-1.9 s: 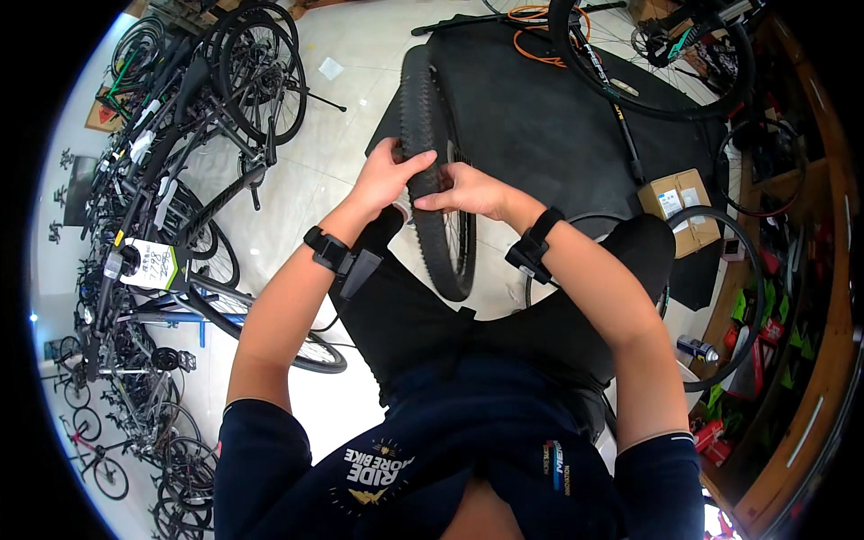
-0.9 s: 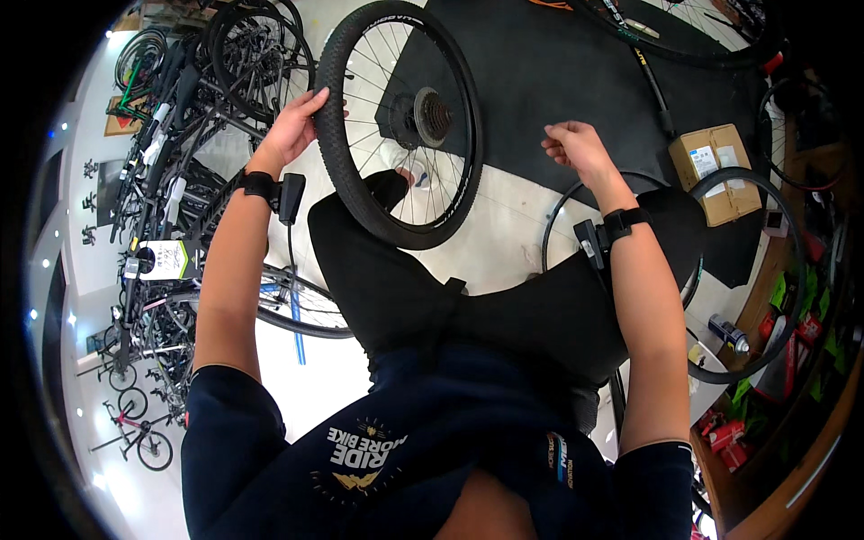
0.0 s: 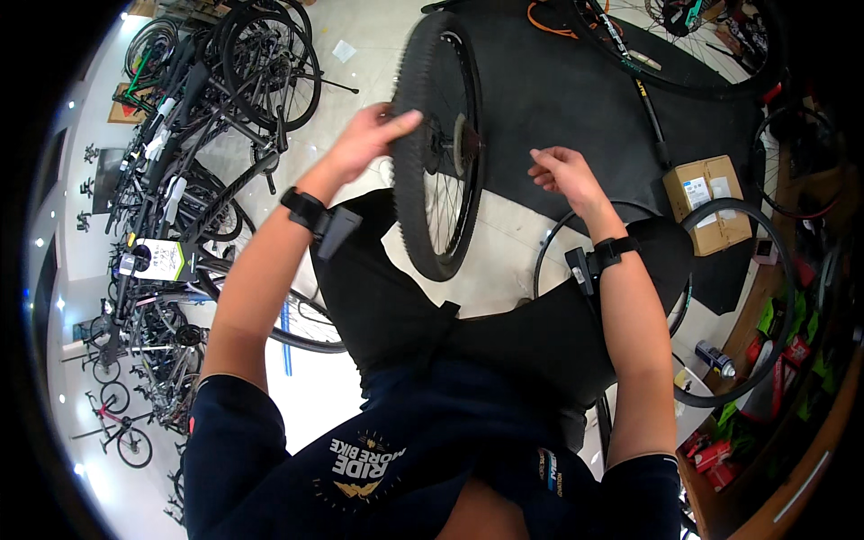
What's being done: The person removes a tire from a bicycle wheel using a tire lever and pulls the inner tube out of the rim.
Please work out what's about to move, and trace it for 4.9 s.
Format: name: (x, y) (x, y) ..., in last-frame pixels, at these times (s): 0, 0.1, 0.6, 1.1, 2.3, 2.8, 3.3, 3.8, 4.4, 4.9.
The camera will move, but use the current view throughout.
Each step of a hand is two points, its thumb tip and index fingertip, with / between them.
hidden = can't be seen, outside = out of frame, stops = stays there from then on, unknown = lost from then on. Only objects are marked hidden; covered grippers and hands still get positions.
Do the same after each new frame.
bicycle wheel with knobby black tire: (439, 146) (462, 146) (541, 172) (532, 169) (538, 168) (504, 147) (480, 151) (484, 141) (479, 152) (491, 166)
left hand: (414, 114)/(409, 114) (475, 138)/(456, 124) (598, 230)/(574, 183) (587, 269)/(572, 215) (547, 291)/(548, 246) (523, 159)/(519, 127) (434, 45)/(446, 65) (432, 23)/(446, 46) (453, 202)/(451, 169) (405, 40)/(433, 70)
right hand: (535, 150)/(533, 161) (532, 144)/(526, 158) (617, 164)/(605, 162) (633, 151)/(615, 158) (639, 134)/(621, 140) (645, 112)/(611, 110) (531, 198)/(530, 188) (485, 276)/(488, 242) (455, 187)/(444, 169) (471, 273)/(463, 237)

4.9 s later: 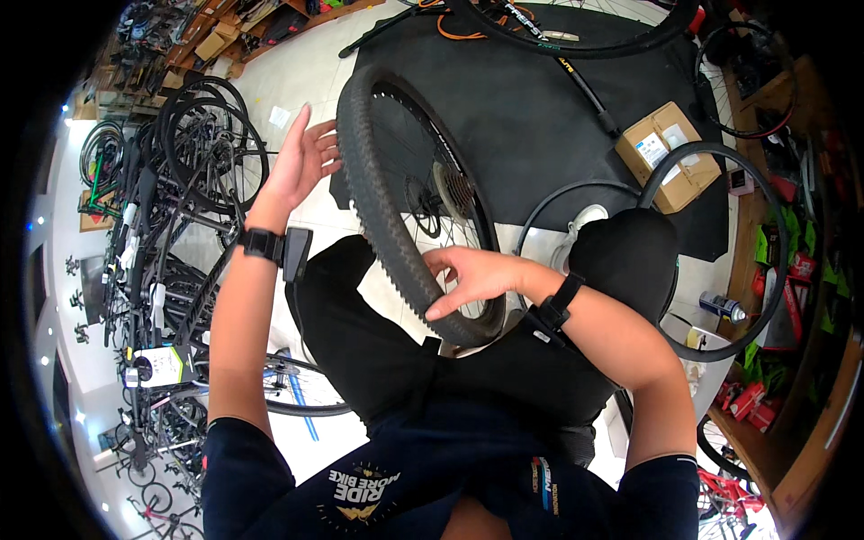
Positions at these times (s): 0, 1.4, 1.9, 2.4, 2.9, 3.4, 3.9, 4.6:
bicycle wheel with knobby black tire: (421, 205) (412, 224) (389, 186) (453, 205) (441, 210) (406, 200) (400, 193) (397, 191)
left hand: (306, 108)/(346, 125) (389, 108)/(384, 127) (317, 149)/(323, 146) (412, 283)/(411, 248) (382, 199)/(352, 180) (331, 192)/(321, 183) (314, 174)/(297, 168) (308, 182)/(287, 174)
right hand: (430, 317)/(418, 281) (387, 308)/(390, 279) (439, 199)/(438, 210) (390, 260)/(401, 246) (373, 268)/(393, 235) (658, 204)/(649, 213) (666, 327)/(662, 341) (695, 348)/(689, 357)

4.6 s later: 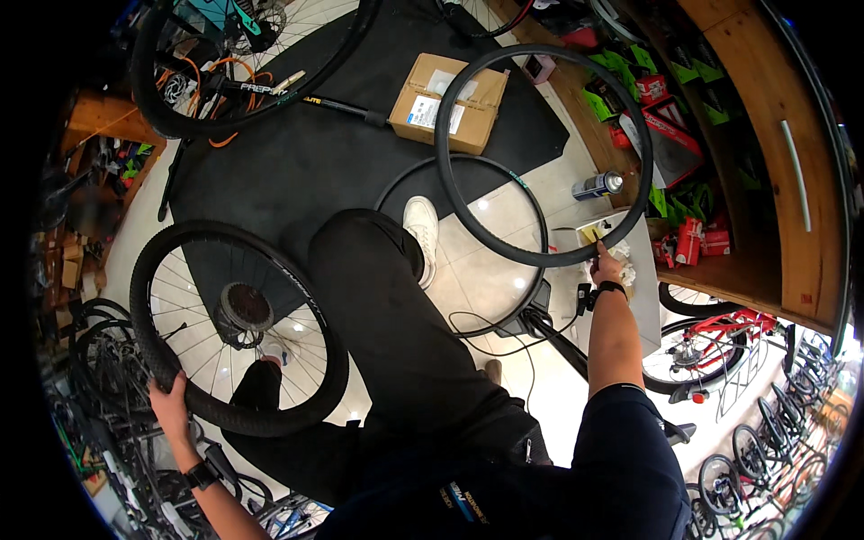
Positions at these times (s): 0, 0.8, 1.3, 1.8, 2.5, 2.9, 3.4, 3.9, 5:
bicycle wheel with knobby black tire: (239, 327) (232, 323) (237, 327) (235, 352) (239, 339) (245, 333) stops
inflated black inner tube: (543, 154) (555, 152) (552, 104) (554, 126) (421, 164) (408, 187) (395, 172) (385, 163) (384, 171)
left hand: (178, 372)/(165, 373) (191, 342)/(164, 338) (216, 309)/(221, 310) (199, 327)/(212, 331) (220, 309)/(234, 306) (236, 312)/(246, 309) (233, 304)/(225, 293) (198, 283)/(166, 285) (173, 286)/(163, 293)
right hand: (597, 240)/(598, 252) (619, 224)/(624, 237) (664, 77)/(681, 75) (670, 31)/(689, 8) (437, 161)/(434, 129) (397, 198)/(389, 169) (401, 192)/(395, 166) (409, 188)/(405, 160) (389, 195)/(386, 174)

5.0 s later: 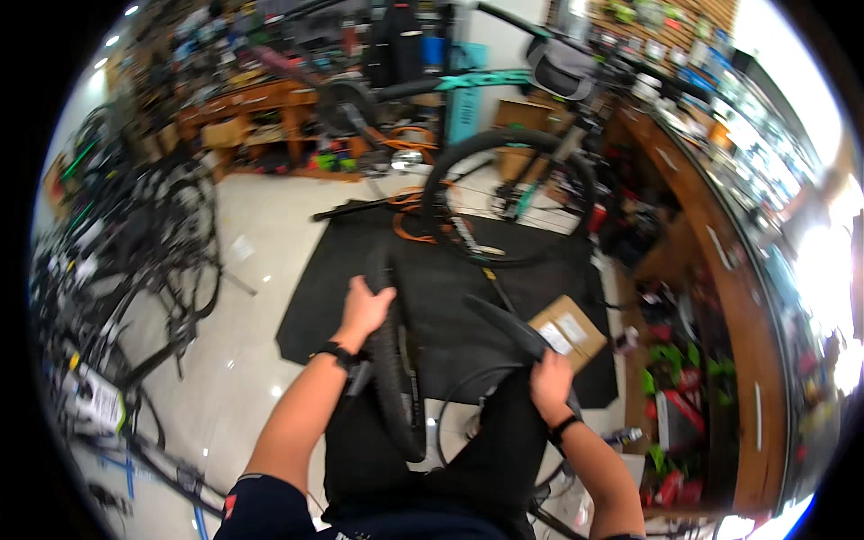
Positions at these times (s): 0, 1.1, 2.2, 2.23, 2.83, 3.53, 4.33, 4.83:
bicycle wheel with knobby black tire: (394, 358) (410, 352) (412, 353) (413, 353) (407, 353) (408, 355) stops
inflated black inner tube: (529, 351) (551, 373) (544, 368) (544, 367) (548, 347) (547, 361) stops
right hand: (540, 363)/(547, 352) (539, 365)/(545, 349) (545, 367)/(552, 354) (545, 367)/(551, 355) (554, 360)/(565, 353) (551, 367)/(556, 362) stops

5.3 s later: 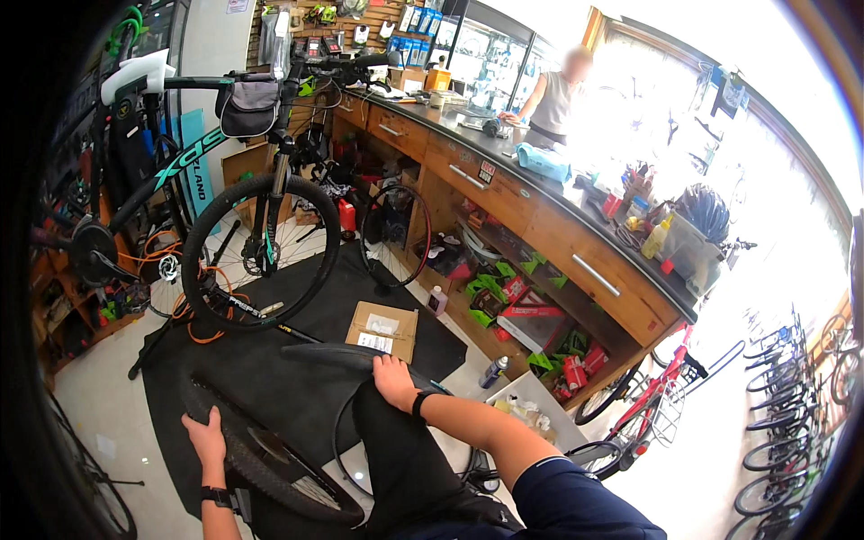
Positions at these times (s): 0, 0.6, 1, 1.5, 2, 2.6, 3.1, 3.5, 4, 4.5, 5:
bicycle wheel with knobby black tire: (270, 450) (273, 445) (276, 436) (298, 418) (289, 414) (284, 408) (281, 412) (269, 410) (276, 403) stops
inflated black inner tube: (371, 364) (374, 366) (385, 370) (391, 371) (378, 370) (367, 373) (365, 370) (397, 324) (415, 288) (358, 323) (292, 347)
left hand: (211, 408)/(189, 408) (219, 404)/(196, 405) (236, 398)/(212, 394) (271, 396)/(239, 386) (256, 380)/(220, 374) (252, 357)/(219, 357) (243, 360)/(218, 345) (258, 371)/(249, 357) (341, 272)/(319, 222) (301, 270)/(290, 245) (212, 317)/(210, 330)
right hand: (380, 369)/(380, 364) (382, 365)/(383, 363) (377, 368)/(378, 364) (393, 370)/(394, 367) (392, 368)/(393, 364) (383, 374)/(384, 370) (370, 374)/(370, 368) (392, 280)/(391, 272) (395, 227)/(384, 218) (356, 257)/(352, 243) (532, 217)/(535, 206)

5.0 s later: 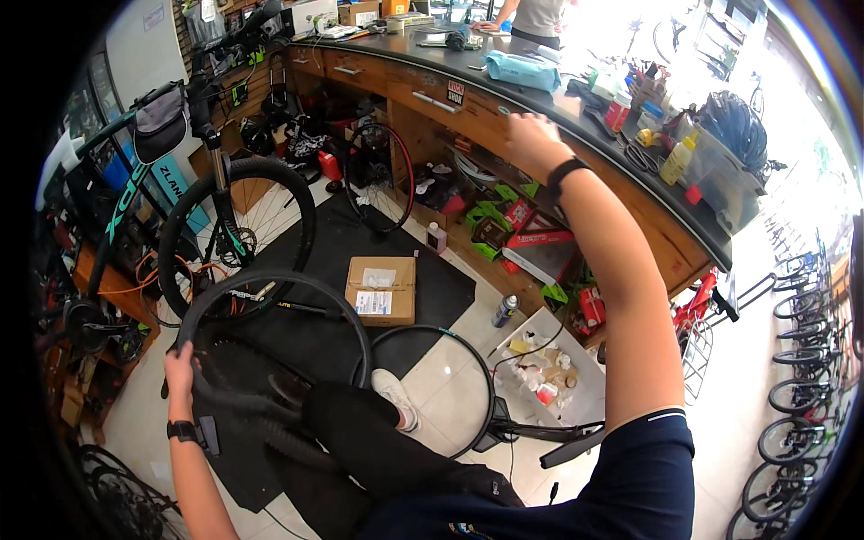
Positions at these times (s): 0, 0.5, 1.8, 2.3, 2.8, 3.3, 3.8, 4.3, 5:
inflated black inner tube: (274, 343) (277, 337) (277, 329) (276, 325) (262, 329) (267, 349) (257, 360) (389, 384) (369, 411)
thin metal tire lever: hidden (475, 68) (475, 68) (468, 70) (480, 69) (367, 203) (350, 351) hidden hidden
left hand: (191, 342)/(194, 354) (216, 374)/(201, 365) (233, 368)/(205, 358) (233, 369)/(203, 360) (241, 356)/(214, 355) (228, 357)/(215, 357) (237, 315)/(214, 299) (333, 340)/(316, 320) (296, 374)/(286, 359)
right hand: (512, 141)/(515, 126) (547, 133)/(559, 112) (463, 91)/(482, 73) (465, 78)/(477, 69) (484, 73)/(491, 72) (399, 162)/(398, 172) (340, 295)/(341, 303) (350, 298)/(348, 303) (308, 349)/(312, 351)

